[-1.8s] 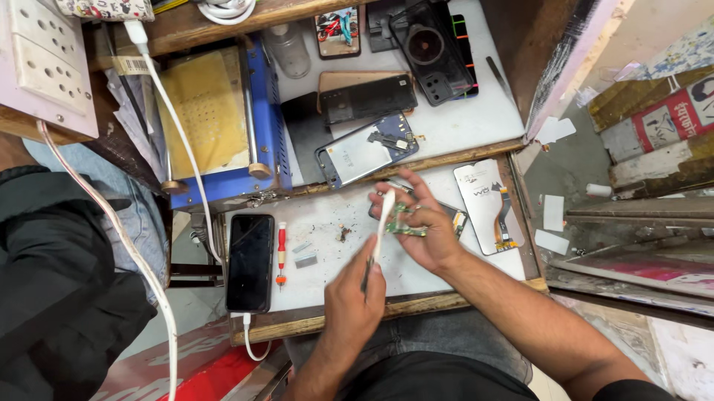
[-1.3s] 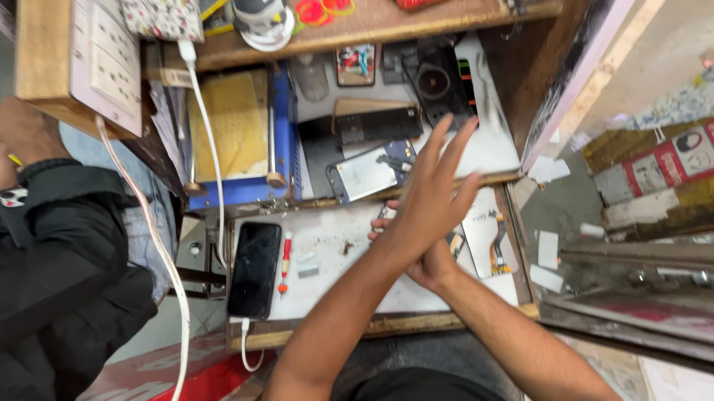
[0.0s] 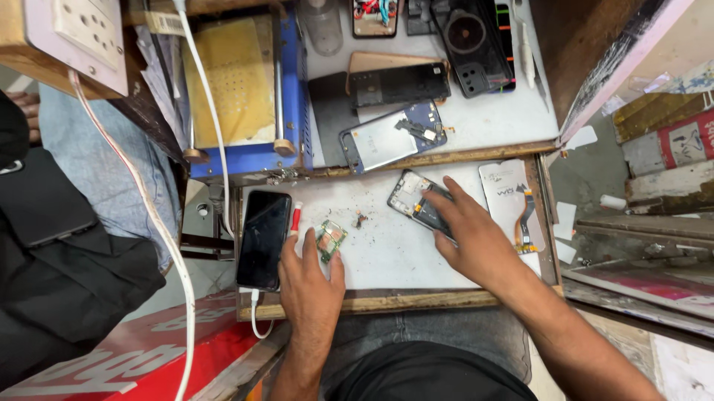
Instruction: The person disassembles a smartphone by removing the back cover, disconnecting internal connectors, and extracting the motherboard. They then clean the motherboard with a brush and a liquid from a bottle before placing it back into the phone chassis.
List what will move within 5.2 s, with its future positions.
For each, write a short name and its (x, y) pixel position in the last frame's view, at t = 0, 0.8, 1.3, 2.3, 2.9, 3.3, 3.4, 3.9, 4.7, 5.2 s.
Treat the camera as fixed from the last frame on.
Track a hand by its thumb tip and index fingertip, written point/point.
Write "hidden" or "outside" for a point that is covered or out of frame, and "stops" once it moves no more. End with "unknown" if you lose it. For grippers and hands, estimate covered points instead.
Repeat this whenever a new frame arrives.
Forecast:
green phone motherboard: (330, 239) (328, 237) (328, 237) (328, 237) (328, 238) (353, 223) (359, 219) (394, 199) (401, 204) (404, 206)
open phone chassis with battery: (426, 205) (414, 231) (414, 227) (420, 230) (418, 230) (416, 230) (416, 231) stops
left hand: (338, 258)/(313, 235) (408, 262)/(391, 228) (401, 249)/(394, 229) (348, 251)/(339, 238) (326, 249)/(313, 239) outside/(429, 390) (431, 398)/(433, 387) (377, 200)/(372, 197) (384, 200)/(381, 194) (384, 216)/(379, 193)
right hand: (439, 235)/(429, 190) (423, 232)/(437, 180) (436, 224)/(439, 185) (438, 223)/(437, 181) (436, 219)/(426, 197) (436, 220)/(426, 199) (434, 221)/(425, 199) stops

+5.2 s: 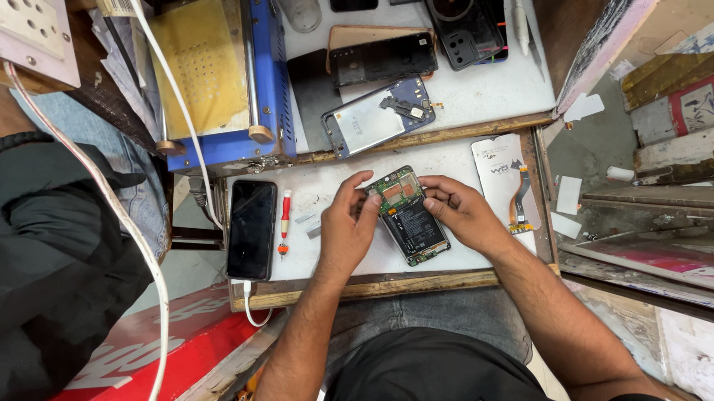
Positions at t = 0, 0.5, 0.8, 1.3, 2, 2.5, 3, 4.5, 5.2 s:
green phone motherboard: (397, 189) (420, 194) (414, 191) (407, 183) (411, 193) (410, 182) (401, 198) (403, 201) (427, 232)
open phone chassis with battery: (411, 219) (423, 223) (419, 221) (403, 212) (407, 218) (407, 213) (386, 222) (390, 226) (404, 251)
left hand: (377, 200)/(371, 177) (401, 204)/(398, 170) (401, 190)/(401, 184) (385, 198)/(388, 185) (393, 203)/(395, 198) (397, 204)/(391, 177) (378, 218)/(377, 186) (386, 208)/(387, 201) (406, 230)/(409, 211)
right hand: (426, 203)/(415, 184) (436, 197)/(424, 193) (430, 194)/(415, 192) (422, 186)/(406, 182) (422, 200)/(413, 197) (425, 190)/(411, 185) (411, 203)/(405, 184) (411, 204)/(408, 188) (452, 168)/(433, 173)

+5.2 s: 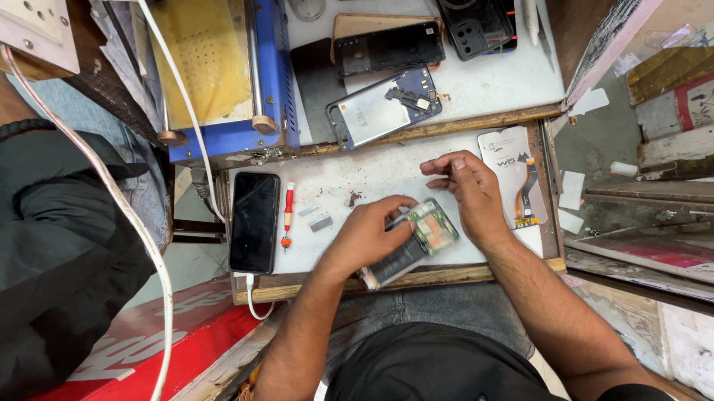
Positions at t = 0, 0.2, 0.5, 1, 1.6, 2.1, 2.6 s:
green phone motherboard: (432, 226) (425, 217) (424, 220) (424, 220) (424, 220) (424, 220) (414, 206)
open phone chassis with battery: (407, 245) (405, 236) (395, 236) (395, 236) (395, 236) (395, 236) (393, 229)
left hand: (410, 224)/(413, 205) (408, 219)/(405, 201) (342, 202)/(340, 193) (348, 211)/(342, 199) (336, 206)/(337, 198) (348, 215)/(345, 205) (386, 207)/(389, 196)
right hand: (457, 161)/(437, 167) (451, 165)/(436, 169) (448, 169)/(437, 160) (442, 174)/(436, 164) (440, 177)/(431, 174) (413, 253)/(386, 205) (419, 221)/(409, 182)

